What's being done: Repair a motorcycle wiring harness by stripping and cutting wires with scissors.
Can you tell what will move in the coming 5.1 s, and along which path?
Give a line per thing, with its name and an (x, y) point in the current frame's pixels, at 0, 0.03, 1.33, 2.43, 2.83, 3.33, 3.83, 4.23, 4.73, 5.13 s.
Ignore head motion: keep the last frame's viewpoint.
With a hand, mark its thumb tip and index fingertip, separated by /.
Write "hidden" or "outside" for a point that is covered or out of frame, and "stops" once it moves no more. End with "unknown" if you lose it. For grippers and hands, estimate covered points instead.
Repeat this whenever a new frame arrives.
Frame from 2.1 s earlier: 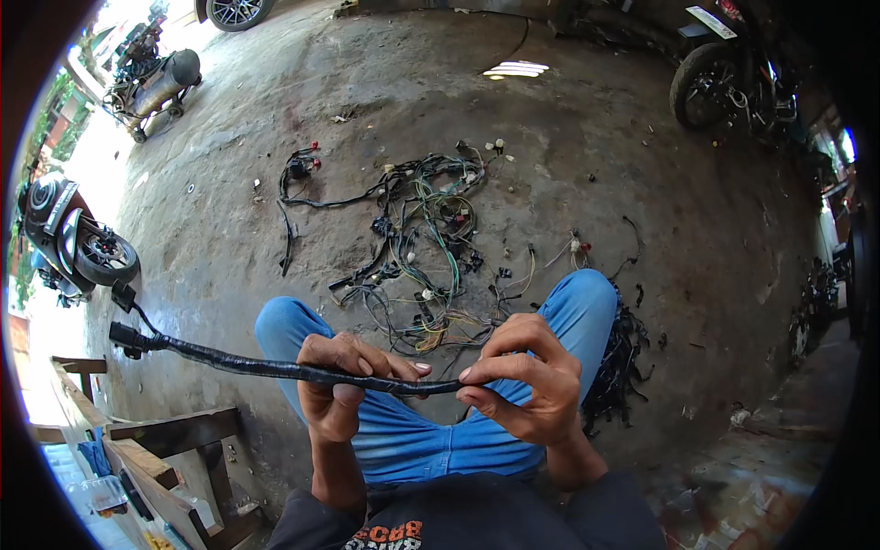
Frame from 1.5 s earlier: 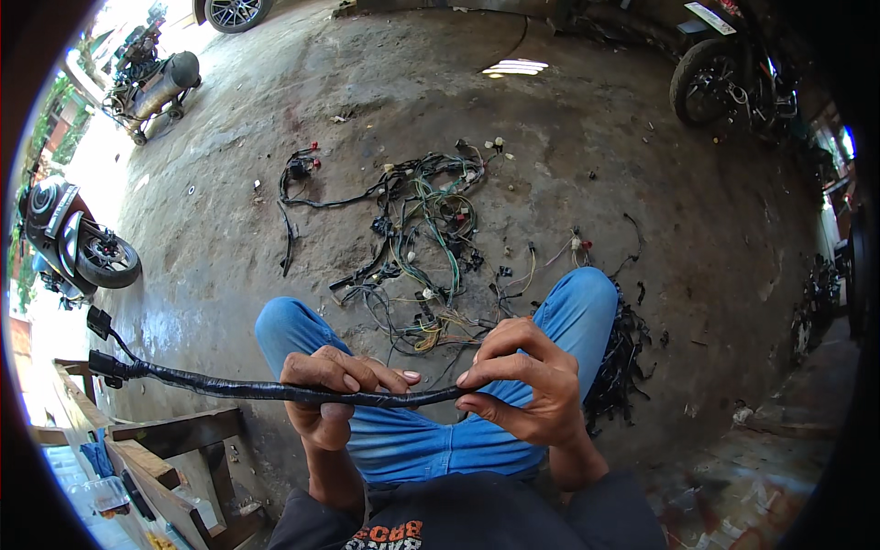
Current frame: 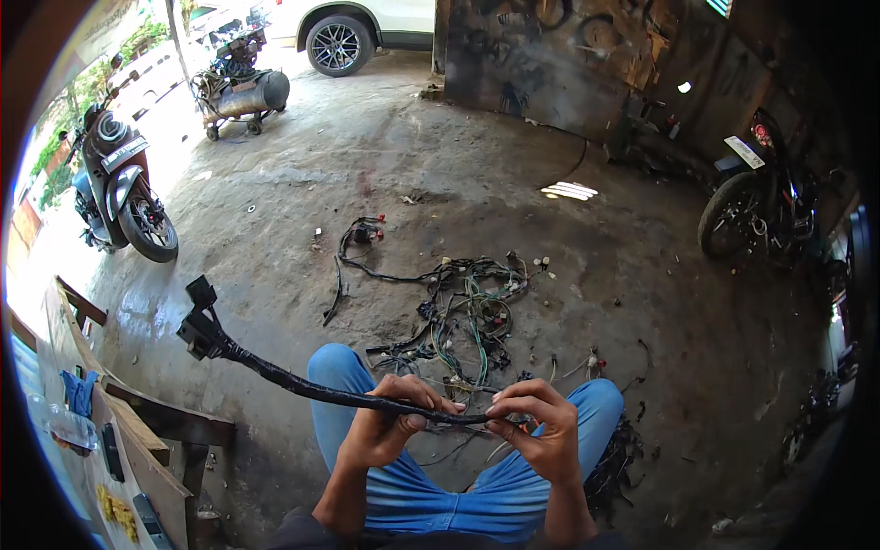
black-taped wiring harness: (406, 408) (406, 408) (441, 427) (441, 424) (446, 424) (443, 426) (449, 420) (461, 408) (467, 406) (466, 401)
left hand: (425, 420)/(423, 404) (425, 420)/(425, 404) (405, 422)/(407, 401) (427, 430)/(423, 408) (428, 425)/(424, 403) (427, 425)/(427, 405) (444, 421)/(441, 398) (455, 409)/(449, 388) (460, 407)/(452, 385) (461, 399)/(455, 379)
right hand: (490, 426)/(495, 408) (489, 428)/(494, 410) (489, 449)/(509, 397) (495, 436)/(513, 386) (495, 443)/(513, 394) (500, 440)/(500, 424) (507, 442)/(500, 429) (512, 428)/(514, 415) (515, 434)/(518, 413) (510, 423)/(510, 412)

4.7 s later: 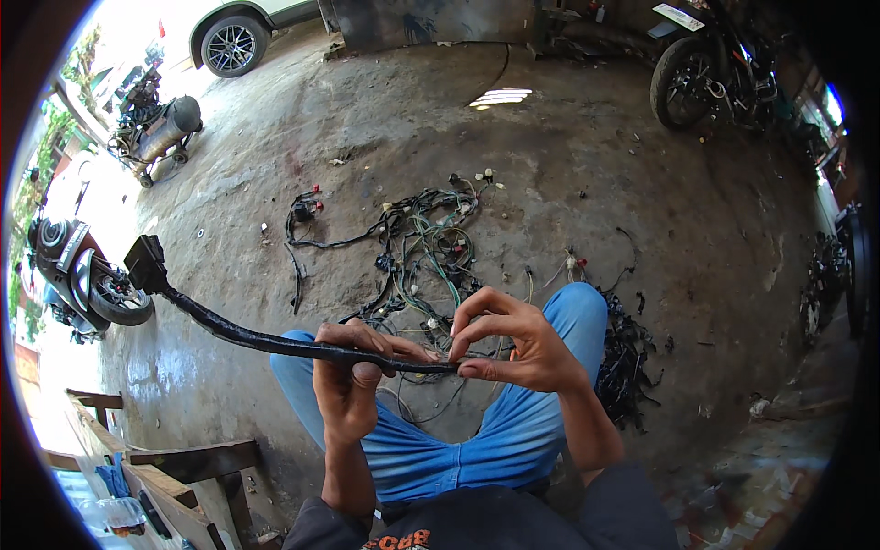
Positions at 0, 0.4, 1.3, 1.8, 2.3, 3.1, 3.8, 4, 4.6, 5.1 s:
black-taped wiring harness: (390, 363) (392, 356) (432, 313) (422, 318) (421, 298) (430, 300) (412, 314) (419, 312) (425, 332) (460, 298)
left hand: (368, 369)/(367, 344) (372, 359)/(372, 335) (414, 303)/(414, 292) (409, 314)/(408, 304) (450, 317)/(446, 301) (416, 300)/(408, 291) (419, 325)/(423, 322) (425, 329)/(424, 321) (416, 305)/(417, 302) (425, 288)/(419, 336)
right hand: (462, 379)/(459, 354) (455, 366)/(455, 352) (482, 327)/(497, 300) (450, 340)/(457, 319) (464, 321)/(470, 312) (449, 354)/(455, 335) (433, 329)/(437, 327) (440, 321)/(439, 342) (453, 330)/(471, 366) (470, 320)/(475, 336)

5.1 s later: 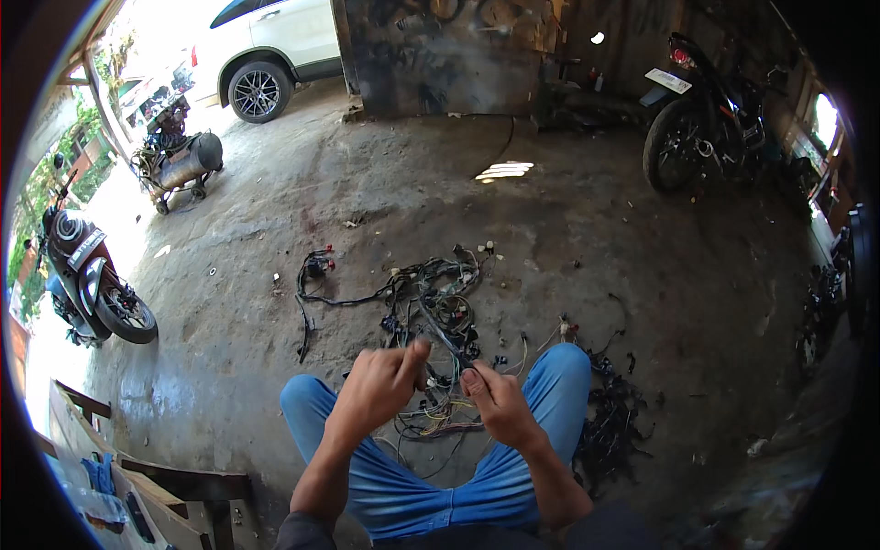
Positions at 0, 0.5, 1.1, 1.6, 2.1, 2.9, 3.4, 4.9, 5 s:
black-taped wiring harness: (458, 356) (452, 359) (420, 369) (449, 369) (446, 376) (479, 392) (492, 372) (472, 385) (473, 387)
left hand: (429, 344)/(421, 387) (452, 350)/(435, 370) (418, 345)/(426, 353) (438, 353)/(456, 361) (442, 378)/(438, 373) (480, 402)/(472, 396) (479, 369)/(479, 383) (459, 389)/(447, 370) (465, 394)/(446, 379)
right hand: (466, 374)/(470, 389) (452, 380)/(461, 383) (435, 377)/(424, 401) (465, 380)/(452, 380) (461, 386)/(458, 364) (489, 370)/(487, 368) (497, 386)/(500, 385) (493, 363)/(504, 346) (476, 365)/(493, 379)

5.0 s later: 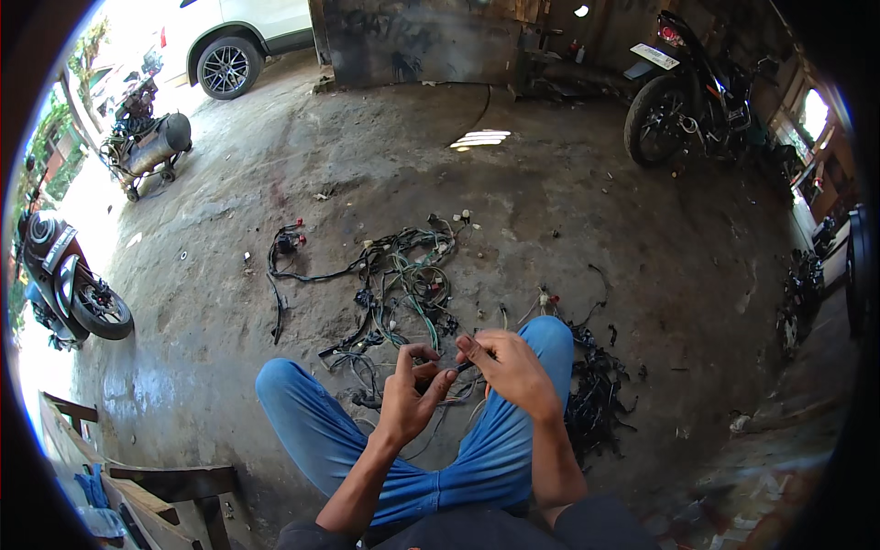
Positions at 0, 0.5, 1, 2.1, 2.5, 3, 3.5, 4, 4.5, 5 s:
black-taped wiring harness: (455, 364) (449, 368) (453, 358) (446, 356) (436, 362) (441, 347) (465, 317) (443, 359) (443, 370) (459, 345)
left hand: (447, 372)/(427, 357) (453, 382)/(439, 368) (452, 367)/(445, 359) (431, 362)/(434, 361) (406, 384)/(410, 374) (432, 404)/(437, 398) (453, 455)/(455, 435) (415, 336)/(434, 364) (428, 382)/(444, 394) (400, 341)/(405, 367)
right hand: (457, 342)/(475, 356) (443, 356)/(460, 380) (461, 357)/(465, 352) (476, 357)/(451, 340) (451, 347)/(449, 343) (461, 327)/(461, 327) (494, 309)/(490, 307) (466, 341)/(462, 335) (458, 353)/(450, 354) (456, 346)/(454, 344)

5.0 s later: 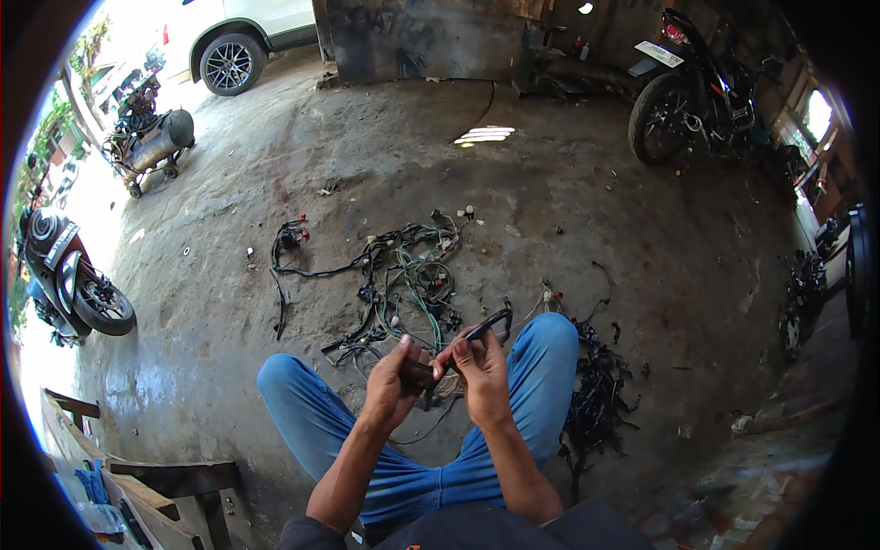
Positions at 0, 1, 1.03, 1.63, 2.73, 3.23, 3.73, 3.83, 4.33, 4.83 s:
black-taped wiring harness: (465, 340) (479, 330) (479, 329) (458, 347) (432, 345) (492, 325) (483, 327) (483, 328) (457, 311) (449, 337)
left hand: (406, 335)/(410, 361) (430, 426)/(423, 423) (416, 414)/(411, 413) (444, 350)/(468, 365) (339, 344)/(351, 359) (332, 405)/(334, 379) (380, 346)/(368, 310) (375, 338)/(365, 308) (428, 359)/(425, 336) (421, 363)/(442, 376)
right hand: (462, 340)/(460, 338) (497, 306)/(492, 308) (500, 306)/(494, 307) (474, 328)/(467, 328) (459, 320)/(454, 323) (512, 299)/(492, 307) (518, 279)/(493, 286) (521, 279)/(496, 282) (477, 294)/(464, 286) (466, 300)/(469, 313)

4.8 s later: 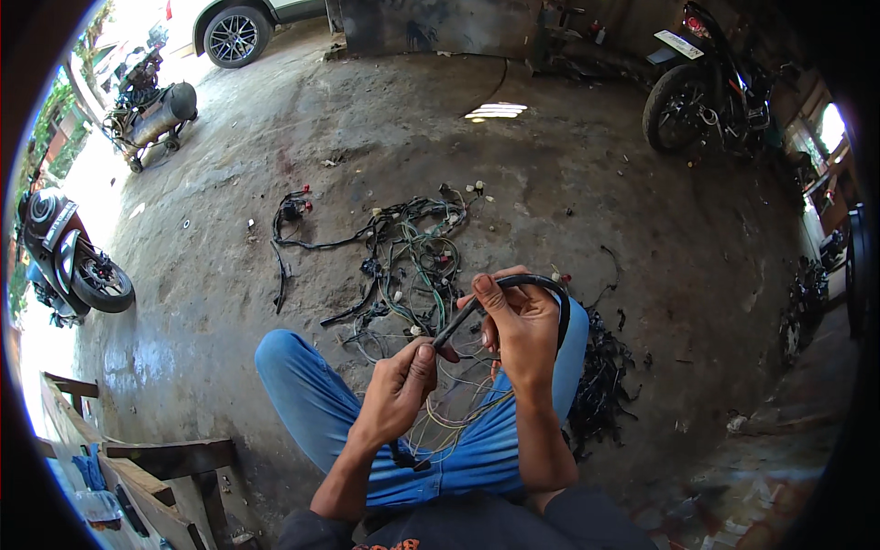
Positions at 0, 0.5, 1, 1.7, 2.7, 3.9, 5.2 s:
black-taped wiring harness: (459, 318) (462, 344) (462, 336) (483, 338) (453, 325) (449, 317) (458, 311)
left hand: (429, 345)/(449, 358) (417, 364)/(453, 399) (417, 355)/(453, 384) (440, 370)/(462, 387) (401, 352)/(436, 384) (403, 345)/(426, 370) (429, 319)/(440, 341)
right hand: (480, 279)/(482, 293) (492, 286)/(482, 309) (474, 373)/(480, 354) (484, 368)/(468, 352) (443, 366)/(460, 344) (442, 325)/(423, 326) (460, 331)/(458, 331)

